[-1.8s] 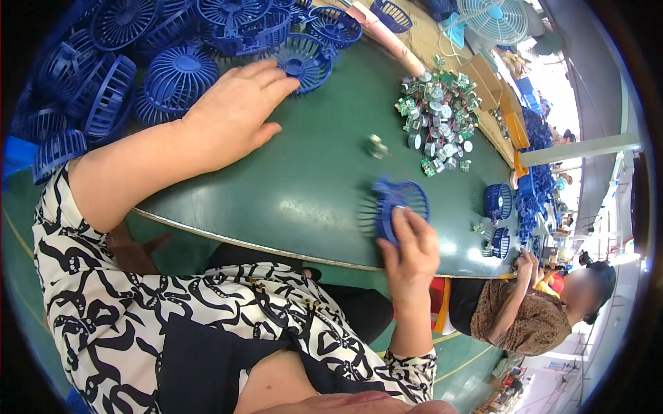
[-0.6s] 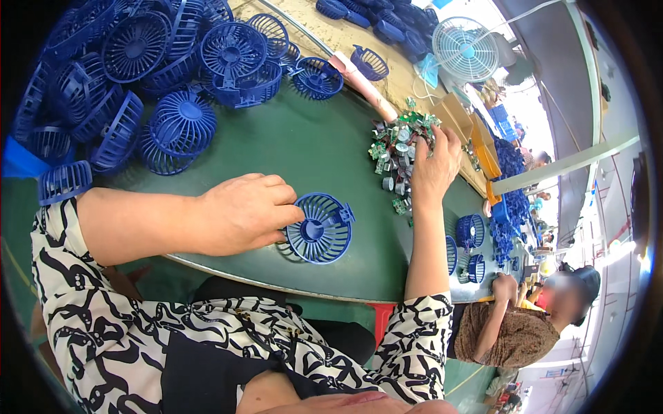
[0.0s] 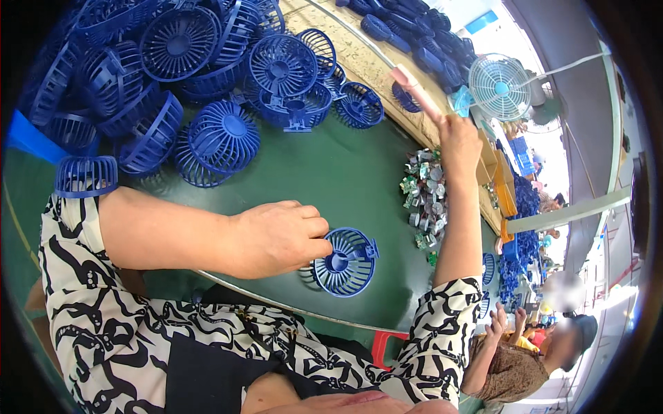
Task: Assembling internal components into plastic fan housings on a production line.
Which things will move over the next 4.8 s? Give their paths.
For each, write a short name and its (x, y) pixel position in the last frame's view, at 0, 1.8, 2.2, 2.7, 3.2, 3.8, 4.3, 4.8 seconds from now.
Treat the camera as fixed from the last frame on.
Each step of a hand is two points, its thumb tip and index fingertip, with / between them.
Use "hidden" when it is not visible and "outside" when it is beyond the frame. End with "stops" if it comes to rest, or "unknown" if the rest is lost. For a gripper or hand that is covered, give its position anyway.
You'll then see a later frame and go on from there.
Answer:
blue fan housing: (344, 262) (357, 274) (347, 257) (345, 267) (340, 277) (324, 314) (336, 292) (340, 285)
blue fan housing: (407, 96) (356, 119) stops
motor wired to circuit board: hidden hidden (416, 231) (418, 228) (405, 218) (400, 229) (391, 260) (399, 259)
tangle of motors and circuit boards: (425, 197) (403, 160) (411, 166) stops
left hand: (302, 262)/(315, 252) (291, 261)/(319, 257) (295, 267)/(307, 260) (297, 253)/(326, 253) (291, 268)/(312, 260) (285, 295)/(301, 289) (291, 278)/(306, 273) (293, 273)/(311, 266)
right hand: (440, 120)/(446, 124) (430, 140)/(454, 144) (438, 244)/(447, 231) (410, 235)/(418, 222) (403, 283)/(412, 278) (376, 257)/(388, 235) (394, 249)/(393, 245) (390, 264)/(401, 255)

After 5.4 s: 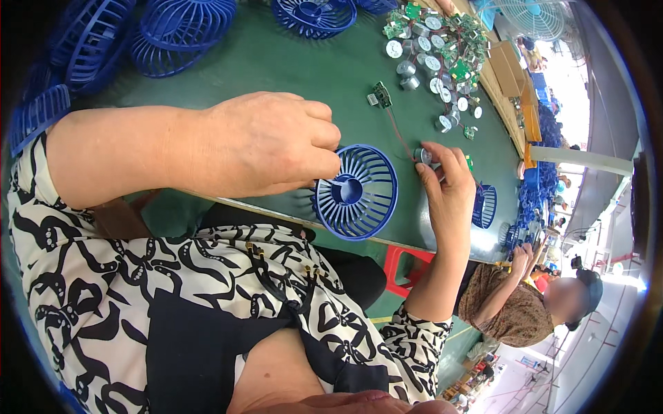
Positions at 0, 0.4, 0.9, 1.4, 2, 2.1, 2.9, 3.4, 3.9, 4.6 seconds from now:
blue fan housing: (355, 193) (351, 181) (351, 180) (366, 181) (469, 207) (483, 208) (499, 208) stops
blue fan housing: (314, 13) (314, 13) (314, 13) (314, 13) (344, 94) (344, 95) (356, 111) (370, 156) (356, 151) (368, 167)
motor wired to circuit board: (425, 157) (367, 181) (361, 178) (347, 174) (466, 206) hidden hidden hidden hidden hidden
motor wired to circuit board: (443, 123) (443, 123) (443, 123) (443, 123) (443, 123) (443, 123) (456, 146) (438, 177) (454, 181) (372, 165)
left hand: (296, 181)/(316, 171) (305, 169)/(320, 161) (310, 167)/(320, 159) (304, 133)/(347, 101) (296, 138)/(350, 108) (299, 130)/(349, 90) (292, 143)/(331, 104) (297, 160)/(337, 152) (287, 150)/(319, 137) (303, 166)/(328, 152)
right hand: (416, 169)/(426, 149) (364, 197)/(376, 172) (355, 193)/(369, 171) (328, 224)/(341, 180) (445, 225)/(462, 207) (463, 221)/(478, 206) (457, 198)/(461, 198) (424, 166)/(433, 157) (451, 172)/(453, 175) (373, 179)/(382, 154)

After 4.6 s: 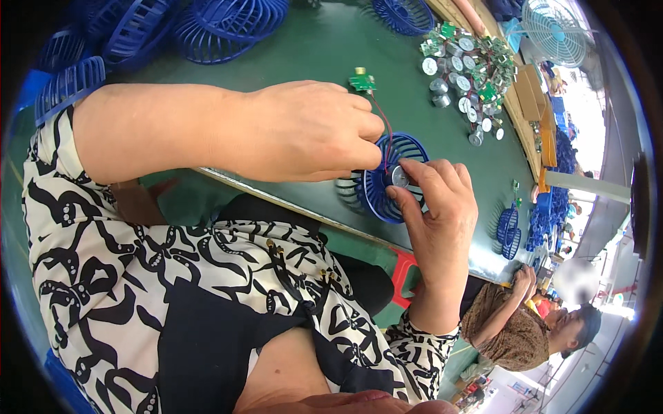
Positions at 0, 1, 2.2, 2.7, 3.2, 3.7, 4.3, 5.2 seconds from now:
blue fan housing: (394, 178) (395, 185) (499, 220) stops
blue fan housing: hidden hidden outside (393, 155) (393, 167) (393, 179) (375, 187) (391, 173)
blue fan housing: (69, 88) (69, 88) (69, 88) (69, 88) (71, 66) (362, 9) outside outside
left hand: (330, 171)/(356, 160) (346, 171)/(367, 157) (362, 0)/outside (353, 202)/(368, 205) (357, 213)/(375, 210) (339, 227)/(351, 219) (315, 215)/(329, 205) (334, 166)/(362, 151)
right hand: (395, 190)/(407, 167) (363, 224)/(386, 179) (479, 214)/(498, 205) (460, 153)/(466, 127) (106, 61)/(73, 24) outside (438, 138)/(434, 125) (484, 85)/(496, 85)

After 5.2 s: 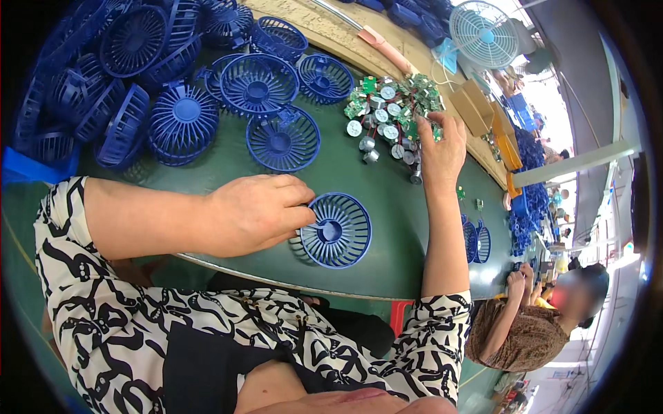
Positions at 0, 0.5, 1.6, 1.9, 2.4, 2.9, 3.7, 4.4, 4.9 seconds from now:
blue fan housing: (336, 231) (336, 230) (340, 232) (337, 227) (339, 227) (333, 240) (325, 262) (326, 250) (336, 249)
motor wired to circuit board: hidden hidden hidden hidden hidden (469, 156) (432, 234) (417, 247) (342, 250)
tangle of motors and circuit boards: (394, 116) (400, 119) (404, 124) (418, 124) (414, 125) (408, 130) stops
left hand: (288, 235)/(306, 218) (283, 239)/(307, 221) (292, 235)/(304, 224) (293, 234)/(305, 224) (292, 235)/(307, 221) (292, 239)/(303, 230) (275, 255)/(299, 247) (273, 240)/(298, 235) (287, 244)/(303, 237)
right hand: (417, 122)/(429, 117) (451, 132)/(451, 131) (428, 84)/(428, 85) (460, 96)/(459, 96) (472, 103)/(470, 103) (491, 184)/(487, 184) (422, 231)/(432, 219) (413, 246)/(422, 242) (340, 261)/(349, 240)

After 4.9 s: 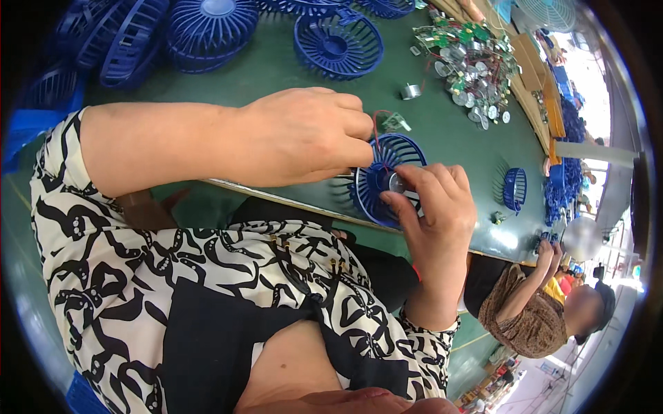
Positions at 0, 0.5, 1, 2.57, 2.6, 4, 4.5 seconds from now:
blue fan housing: (390, 180) (391, 180) (362, 166) (457, 144) (453, 137) (438, 148) (443, 149)
blue fan housing: (338, 43) (338, 43) (338, 43) (374, 69) (371, 69) (370, 76) (370, 76)
motor wired to circuit board: (395, 182) (393, 182) (362, 162) (455, 145) (452, 137) (435, 149) (445, 151)
left hand: (331, 169)/(352, 162) (331, 170)/(350, 162) (306, 161)/(335, 144) (317, 138)/(377, 118) (318, 140)/(377, 120) (313, 139)/(356, 125) (328, 133)/(361, 123)
right hand: (391, 195)/(404, 172) (384, 196)/(388, 168) (342, 217)/(361, 174) (493, 175)/(490, 150) (494, 178)/(493, 152) (440, 191)/(444, 178) (437, 163)/(447, 143)

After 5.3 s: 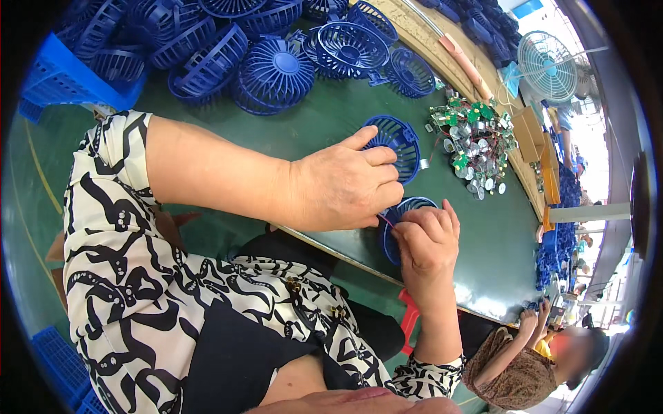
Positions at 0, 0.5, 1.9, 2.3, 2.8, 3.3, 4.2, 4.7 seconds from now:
blue fan housing: (408, 230) (400, 239) (425, 231) (471, 230) (481, 247) (405, 208) (377, 296) hidden
motor wired to circuit board: (398, 228) (394, 232) hidden hidden hidden (476, 207) stops
left hand: (360, 225)/(384, 197) (354, 227)/(370, 210) (359, 224)/(422, 183) (350, 191)/(411, 158) (349, 172)/(403, 152) (350, 177)/(393, 182) (337, 139)/(370, 116) (336, 112)/(366, 104)
right hand: (396, 233)/(398, 230) (388, 238)/(395, 236) (414, 265)/(429, 258) (501, 237)/(488, 224) (478, 281)/(475, 266) (464, 231)/(474, 215) (361, 314)/(369, 313) (413, 275)/(420, 270)

